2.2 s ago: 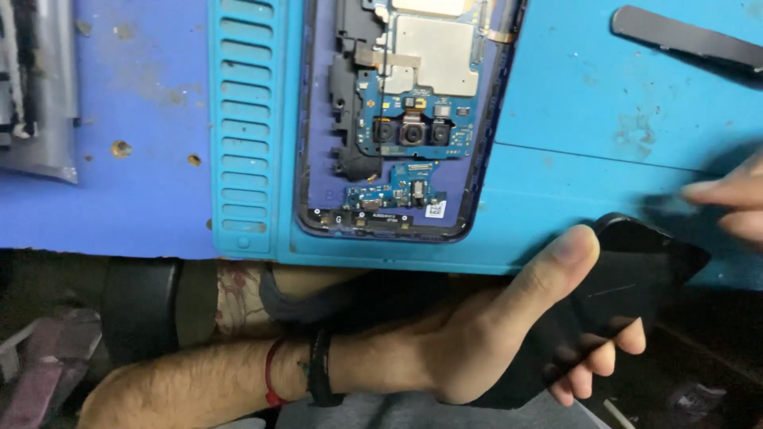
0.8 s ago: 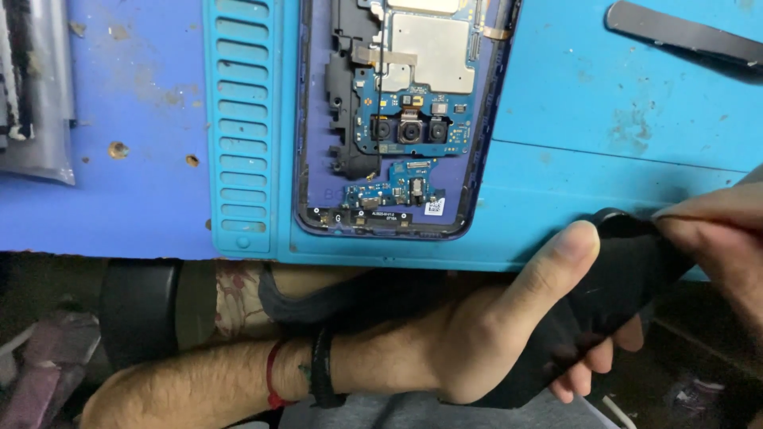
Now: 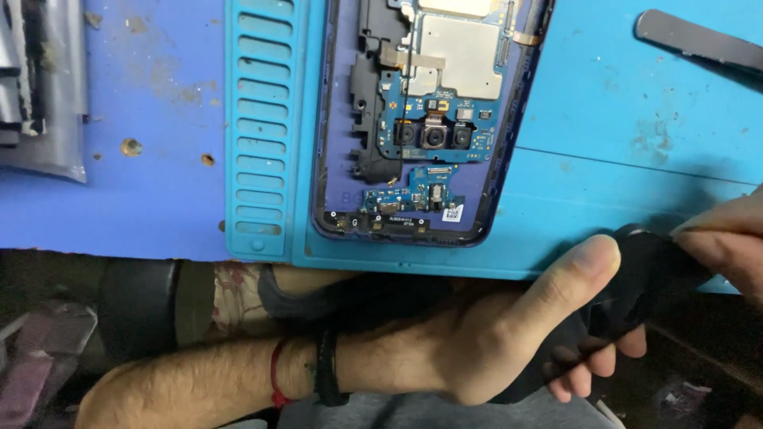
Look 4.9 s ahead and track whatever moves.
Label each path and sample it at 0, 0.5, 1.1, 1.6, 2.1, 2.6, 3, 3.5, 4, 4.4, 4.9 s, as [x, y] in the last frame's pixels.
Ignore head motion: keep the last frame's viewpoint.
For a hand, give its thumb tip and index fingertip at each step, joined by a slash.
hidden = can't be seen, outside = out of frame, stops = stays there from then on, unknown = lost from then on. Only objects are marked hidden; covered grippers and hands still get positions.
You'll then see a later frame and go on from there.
right hand: [692, 233]/[672, 239] [688, 235]/[673, 241] [672, 230]/[664, 262] [700, 236]/[686, 231] [688, 239]/[667, 241] [688, 246]/[668, 240] [677, 240]/[663, 239] [673, 236]/[662, 251] [678, 246]/[669, 244] [676, 239]/[660, 242] [675, 241]/[660, 236]

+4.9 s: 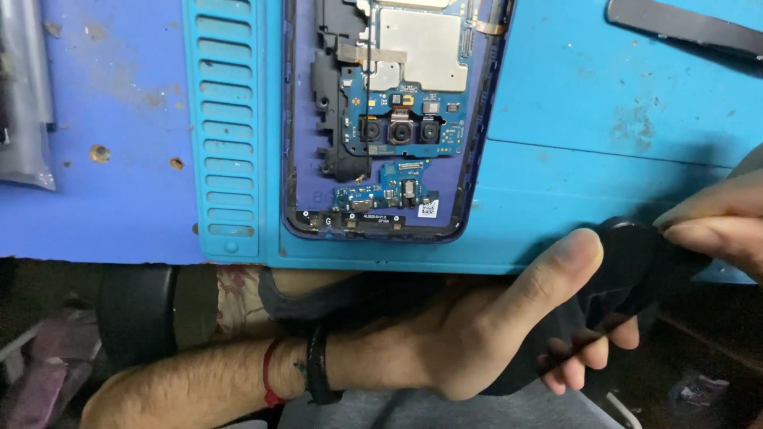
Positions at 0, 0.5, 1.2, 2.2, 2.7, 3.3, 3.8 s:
black phone screen assembly: [575, 317] [577, 319] [573, 318] [627, 387] hidden outside outside
left hand: [585, 234]/[627, 340] [580, 234]/[628, 340] [576, 226]/[627, 349] [585, 258]/[714, 378] unknown
right hand: [675, 233]/[660, 228] [674, 223]/[659, 232] [654, 200]/[638, 205] outside outside outside outside

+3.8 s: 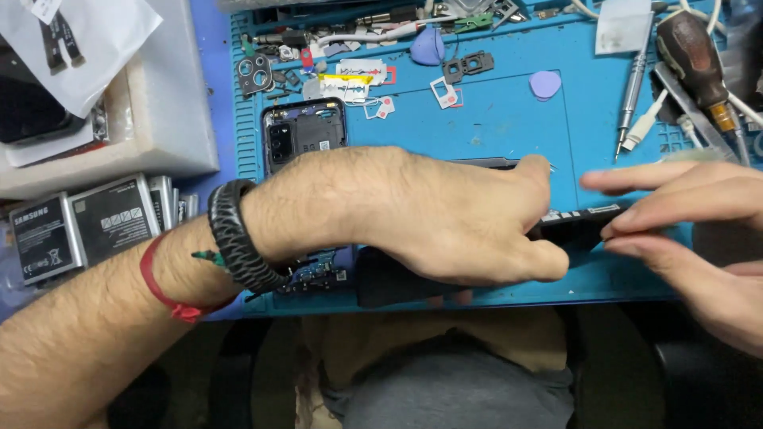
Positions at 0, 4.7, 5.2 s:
black phone screen assembly: [489, 268] [364, 194] [365, 195]
left hand: [558, 265]/[503, 243] [274, 172]/[304, 146] [257, 187]/[283, 150]

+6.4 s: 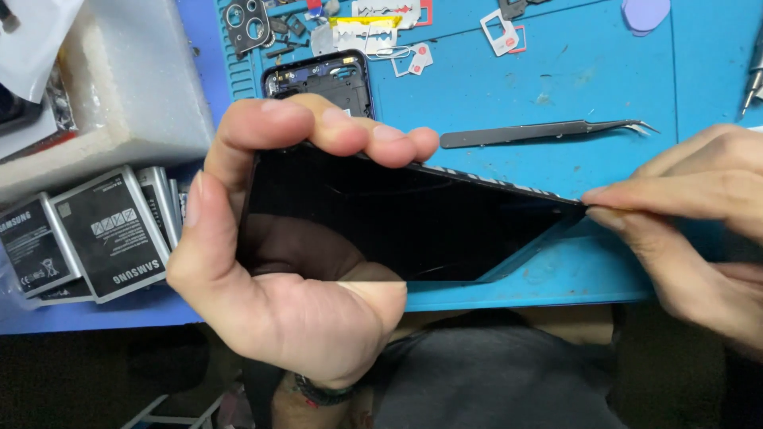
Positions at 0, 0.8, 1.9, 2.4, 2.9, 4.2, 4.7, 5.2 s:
black phone screen assembly: [399, 220] [387, 234] [389, 253] [382, 252] [389, 249] [457, 310] [486, 338] [434, 294]
thin razor blade with yellow wrapper: hidden [627, 213] [599, 214] [634, 219] [644, 226] hidden hidden hidden
left hand: [209, 190]/[303, 128] [224, 234]/[296, 125] [238, 252]/[313, 166] [240, 241]/[316, 165] [238, 244]/[304, 172] [298, 281]/[469, 164] [344, 322]/[441, 168] [257, 275]/[340, 209]
right hand: [602, 207]/[590, 189] [602, 223]/[583, 196] [580, 213]/[572, 194] [599, 219]/[580, 197] [617, 232]/[598, 206] unknown

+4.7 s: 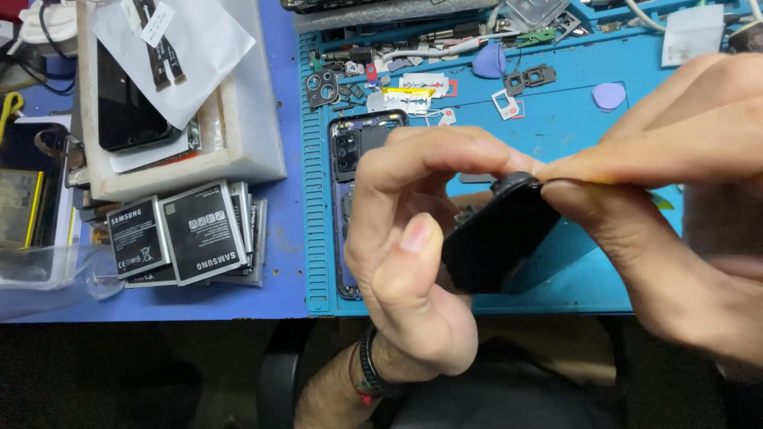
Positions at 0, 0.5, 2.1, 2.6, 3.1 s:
black phone screen assembly: [498, 238] [469, 234] [449, 226] [453, 223] [455, 218]
left hand: [430, 228]/[477, 161] [366, 224]/[419, 187] [357, 217]/[403, 187] [369, 231]/[435, 196] [367, 225]/[419, 201]

